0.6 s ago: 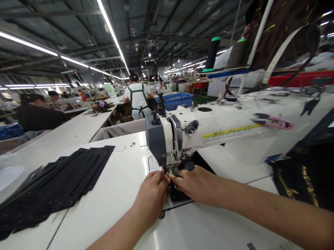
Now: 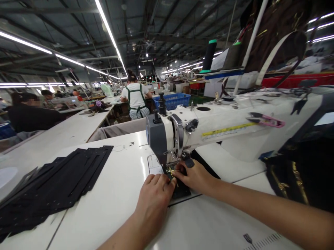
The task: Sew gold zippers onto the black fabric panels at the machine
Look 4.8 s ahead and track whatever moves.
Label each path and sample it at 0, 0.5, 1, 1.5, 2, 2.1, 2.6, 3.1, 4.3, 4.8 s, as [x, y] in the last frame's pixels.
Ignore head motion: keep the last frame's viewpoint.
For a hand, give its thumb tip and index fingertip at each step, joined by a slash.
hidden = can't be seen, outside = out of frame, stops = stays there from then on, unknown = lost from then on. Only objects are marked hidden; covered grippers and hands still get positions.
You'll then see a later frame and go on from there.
black fabric panel with gold zipper and slotted trim: [182, 189] [196, 165] [198, 165] [197, 162] [197, 162] [197, 161] [197, 159] [197, 158] [207, 177] [203, 183]
left hand: [170, 189]/[176, 182] [169, 187]/[174, 183] [174, 184]/[175, 184] [173, 180]/[174, 180] [169, 189]/[174, 186] [169, 186]/[174, 184] [171, 179]/[171, 179] [169, 177]/[170, 178] [164, 178]/[170, 189] [211, 229]/[218, 211]
right hand: [175, 172]/[179, 173] [181, 196]/[176, 177] [182, 187]/[176, 180] [180, 182]/[173, 175] [185, 183]/[175, 178] [184, 180]/[175, 176] [181, 172]/[174, 173] [180, 172]/[174, 174] [183, 198]/[183, 200] unknown

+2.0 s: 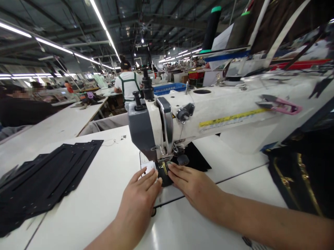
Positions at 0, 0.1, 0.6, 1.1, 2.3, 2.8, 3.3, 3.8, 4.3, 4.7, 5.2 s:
black fabric panel with gold zipper and slotted trim: [192, 157] [192, 156] [192, 153] [192, 153] [202, 175] [198, 181] [205, 186] [198, 200] [200, 200] [193, 187] [194, 189]
left hand: [159, 189]/[165, 185] [159, 186]/[165, 182] [162, 177]/[163, 177] [159, 175]/[161, 175] [150, 180]/[158, 191] [205, 234]/[214, 213] [180, 204]/[188, 199] [163, 178]/[164, 178] [162, 176]/[164, 177] [159, 170]/[159, 174] [159, 171]/[161, 172]
right hand: [178, 181]/[167, 175] [177, 178]/[167, 173] [173, 169]/[166, 170] [172, 169]/[166, 170] [174, 199]/[175, 200] unknown

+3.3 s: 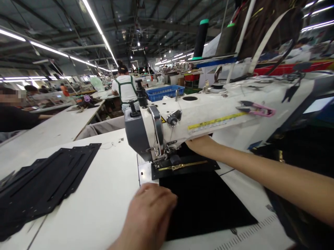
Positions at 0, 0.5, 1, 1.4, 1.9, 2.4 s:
black fabric panel with gold zipper and slotted trim: [196, 182] [191, 195] [193, 195] [187, 185] [187, 186] [187, 188]
left hand: [174, 199]/[181, 194] [159, 177]/[160, 177] [158, 175]/[160, 176] [156, 170]/[155, 174] [156, 171]/[157, 171] [153, 178]/[156, 172]

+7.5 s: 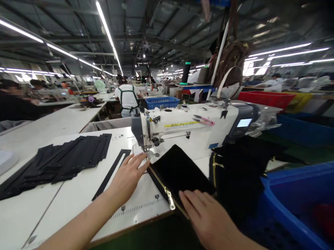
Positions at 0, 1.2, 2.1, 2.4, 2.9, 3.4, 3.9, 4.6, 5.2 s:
black fabric panel with gold zipper: [180, 177] [175, 180] [173, 181] [171, 182] [173, 188] [173, 187] [175, 177] [173, 179] [173, 183]
black slotted trim strip: [112, 172] [112, 172] [127, 198] [129, 195] [122, 192] [154, 192] [150, 185] [148, 186] [154, 190]
left hand: [143, 170]/[154, 163] [165, 206]/[159, 168] [113, 229]/[126, 191] [118, 221]/[127, 185] [114, 179]/[120, 173] [145, 176]/[150, 177] [144, 179]/[152, 170] [144, 177]/[152, 172] [147, 176]/[153, 171]
right hand: [194, 215]/[181, 196] [161, 176]/[154, 164] [159, 174]/[152, 165] [158, 173]/[154, 163] [158, 177]/[153, 168] [158, 176]/[151, 165] [157, 180]/[152, 161] [159, 178]/[156, 160] [159, 177]/[149, 166]

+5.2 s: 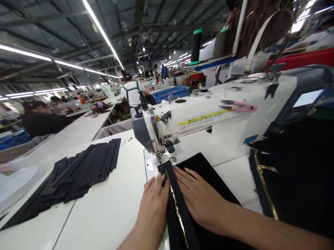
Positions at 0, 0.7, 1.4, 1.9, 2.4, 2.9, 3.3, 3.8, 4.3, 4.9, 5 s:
black fabric panel with gold zipper: [201, 201] [191, 178] [191, 177] [192, 184] [188, 174] [192, 177] [190, 171] [187, 161] [186, 153] [183, 160] [183, 159]
black slotted trim strip: [176, 208] [170, 186] [171, 187] [173, 194] [169, 185] [168, 180] [168, 175] [166, 166] [164, 162] [167, 166] [168, 166]
left hand: [163, 191]/[170, 182] [162, 178]/[168, 169] [162, 176]/[167, 169] [163, 174]/[169, 170] [157, 176]/[166, 168] [161, 189]/[168, 181] [161, 182]/[167, 176] [159, 169]/[164, 165] [160, 175]/[165, 168] [160, 180]/[168, 172] [160, 179]/[168, 172]
right hand: [181, 193]/[165, 177] [174, 179]/[162, 168] [175, 178]/[163, 167] [173, 178]/[163, 167] [175, 208]/[170, 200] [182, 219]/[173, 215] [180, 206]/[172, 205] [173, 186]/[168, 188] [165, 171]/[164, 168] [167, 156]/[169, 160] [167, 154]/[169, 158]

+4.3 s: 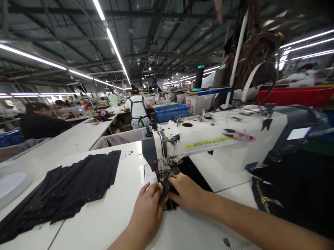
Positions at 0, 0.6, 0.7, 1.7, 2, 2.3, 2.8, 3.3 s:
black fabric panel with gold zipper: [190, 175] [187, 182] [186, 181] [189, 176] [187, 170] [188, 171] [188, 169] [187, 168]
left hand: [163, 198]/[168, 189] [162, 203]/[170, 194] [162, 202]/[170, 194] [166, 201]/[170, 201] [164, 193]/[169, 192] [164, 194]/[169, 195] [164, 187]/[167, 186] [163, 184]/[165, 186]
right hand: [168, 193]/[167, 189] [170, 176]/[171, 180] [170, 173]/[171, 177] [176, 200]/[165, 198] [174, 192]/[164, 190] [175, 196]/[164, 194] [173, 187]/[163, 186] [172, 186]/[166, 186]

